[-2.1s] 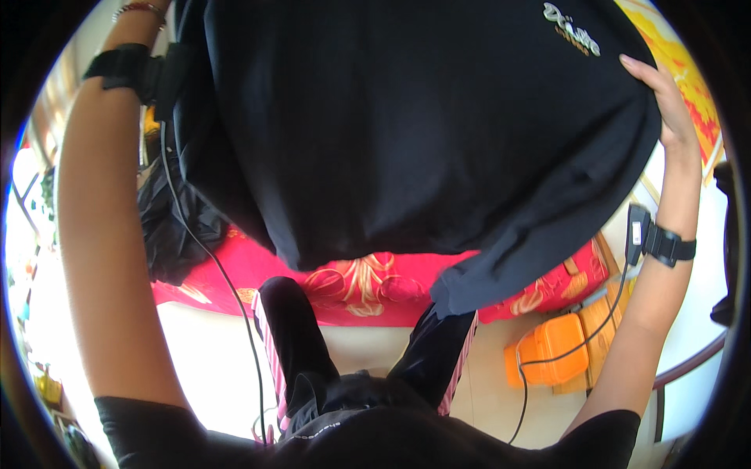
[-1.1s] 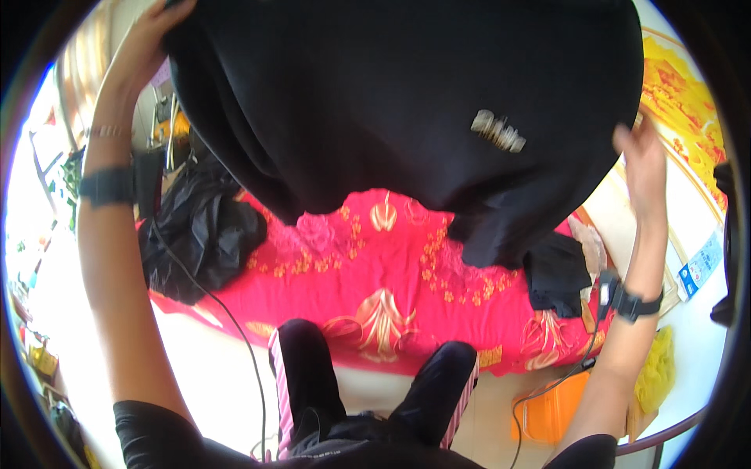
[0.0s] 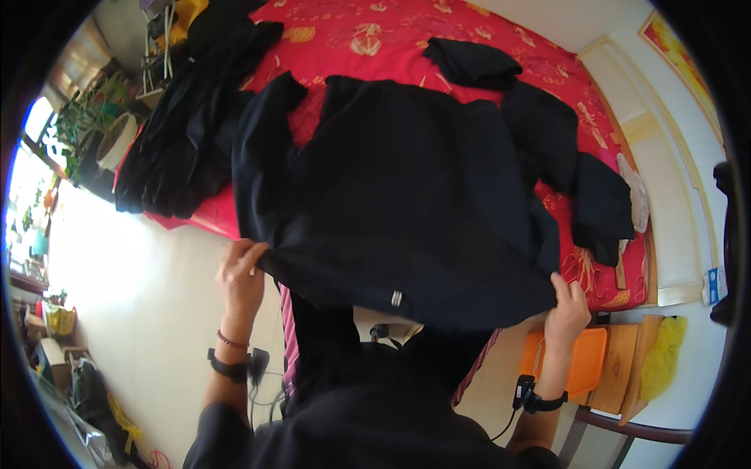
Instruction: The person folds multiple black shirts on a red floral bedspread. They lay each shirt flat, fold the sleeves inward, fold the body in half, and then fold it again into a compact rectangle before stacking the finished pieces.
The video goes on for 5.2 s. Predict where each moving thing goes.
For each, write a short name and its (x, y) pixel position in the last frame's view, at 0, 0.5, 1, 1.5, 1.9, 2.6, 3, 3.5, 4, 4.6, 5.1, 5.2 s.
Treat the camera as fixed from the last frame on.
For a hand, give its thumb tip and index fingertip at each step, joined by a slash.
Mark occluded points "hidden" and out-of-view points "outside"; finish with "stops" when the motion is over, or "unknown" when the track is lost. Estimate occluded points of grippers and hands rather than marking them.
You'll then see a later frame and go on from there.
black sweatshirt with white chest logo: (399, 193) (477, 48) (471, 168) (432, 151) (427, 164) (425, 180) (421, 183) (415, 195) (408, 196) stops

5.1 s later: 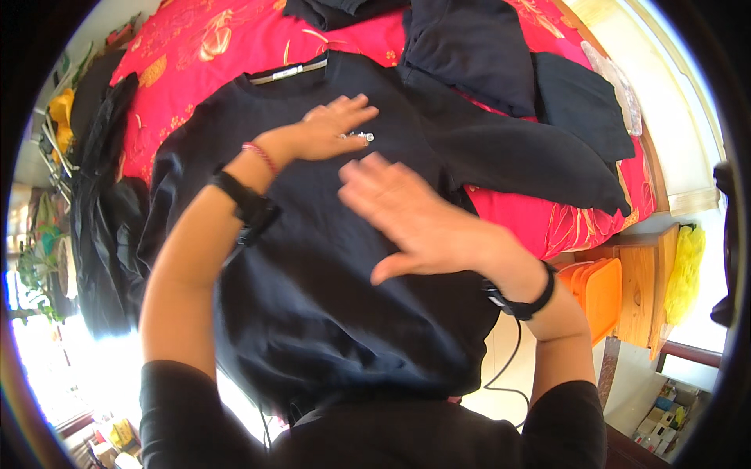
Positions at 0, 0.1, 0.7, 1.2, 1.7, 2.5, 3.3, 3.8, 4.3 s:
black sweatshirt with white chest logo: (334, 223) (334, 223) (334, 223) (334, 223) (334, 223) (334, 223) (334, 223) (334, 223) (304, 224)
left hand: (354, 143)/(362, 110) (374, 157)/(376, 121) (372, 156)/(375, 123) (371, 155)/(373, 123) (368, 154)/(372, 124) (403, 439)/(421, 414) (358, 424)/(369, 394) (166, 325)/(168, 318) (122, 315)/(118, 315)
right hand: (388, 261)/(366, 189) (366, 278)/(338, 215) (399, 223)/(391, 169) (392, 204)/(392, 144) (388, 195)/(387, 139) (505, 313)/(512, 286) (458, 327)/(459, 304) (585, 217)/(574, 215) (605, 182)/(605, 179)

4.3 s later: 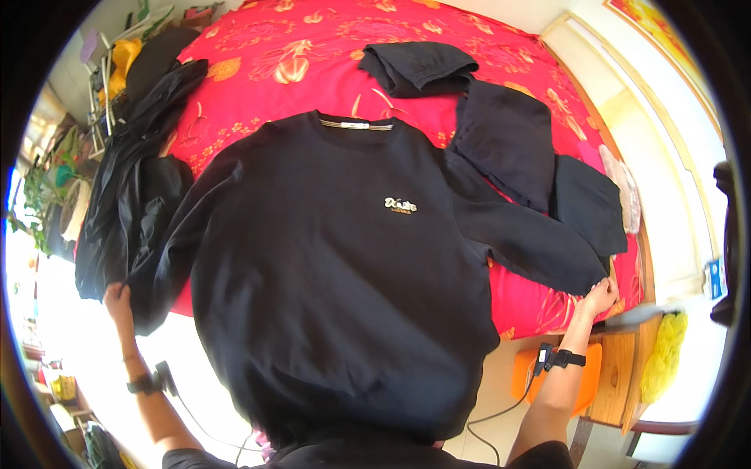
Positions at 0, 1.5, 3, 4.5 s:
black sweatshirt with white chest logo: (343, 264) (345, 251) (369, 255) (350, 266)
left hand: (127, 284)/(123, 282) (298, 186)/(297, 147) (491, 238)/(478, 186) (285, 163)/(275, 168)
right hand: (603, 272)/(604, 270) (407, 184)/(414, 151) (689, 244)/(678, 220) (501, 224)/(490, 216)

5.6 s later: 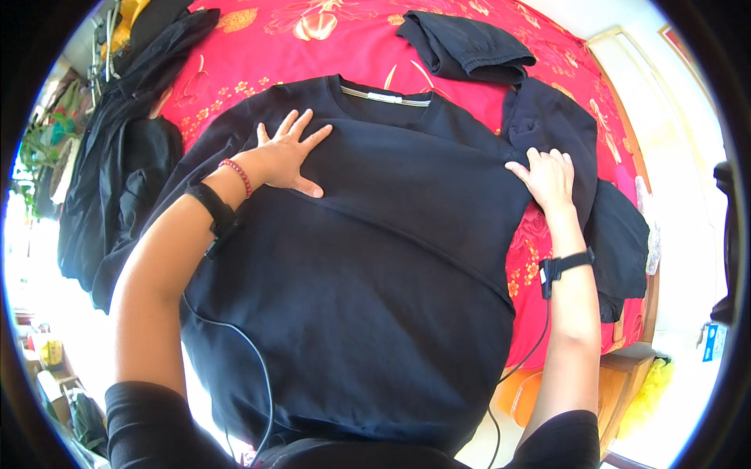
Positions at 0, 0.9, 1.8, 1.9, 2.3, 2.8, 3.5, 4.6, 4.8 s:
left hand: (313, 198)/(327, 129) (272, 176)/(287, 162) (336, 205)/(345, 137) (352, 210)/(365, 144) (399, 221)/(378, 161) unknown
right hand: (511, 167)/(532, 161) (508, 275)/(508, 246) (412, 168)/(411, 163) (413, 168)/(414, 166) (413, 162)/(414, 163) (406, 170)/(406, 170) (422, 166)/(423, 167) (403, 170)/(408, 171) (414, 164)/(418, 164)

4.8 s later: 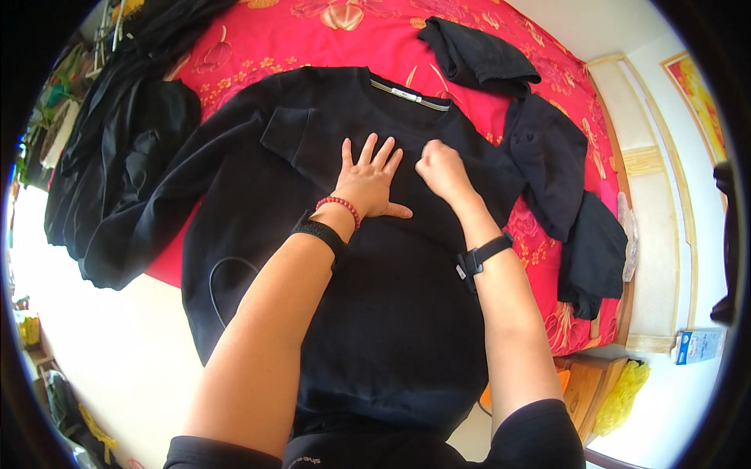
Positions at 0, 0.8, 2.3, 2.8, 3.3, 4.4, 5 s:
right hand: (425, 158)/(429, 158) (413, 169)/(416, 166) (450, 188)/(451, 189) (423, 172)/(424, 171) (411, 173)/(412, 172) (436, 162)/(439, 161) (560, 328)/(561, 329)

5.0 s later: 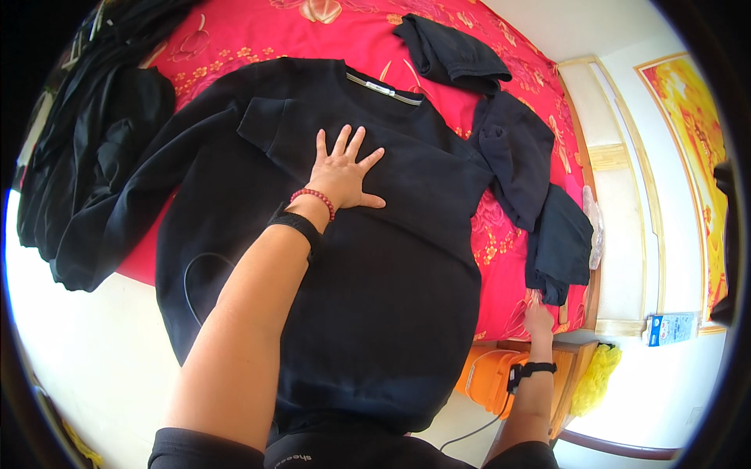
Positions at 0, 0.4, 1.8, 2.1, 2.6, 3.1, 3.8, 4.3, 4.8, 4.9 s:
black sweatshirt with white chest logo: (329, 234) (329, 234) (329, 234) (329, 234) (329, 234) (325, 239) (334, 240) (332, 237) (298, 243) (298, 243)
left hand: (383, 206)/(375, 147) (384, 205)/(370, 143) (382, 205)/(375, 146) (399, 222)/(399, 174) (307, 180)/(296, 126) (261, 156)/(256, 125) (264, 122)/(253, 103) (261, 135)/(259, 98) (136, 238)/(148, 246) (126, 255)/(136, 264)
right hand: (529, 314)/(530, 315) (409, 170)/(408, 163) (489, 198)/(488, 202) (528, 328)/(532, 329) (471, 256)/(476, 231) (461, 262)/(473, 245) (473, 248)/(482, 229) (449, 218)/(471, 193) (456, 264)/(475, 241) (452, 260)/(468, 234)

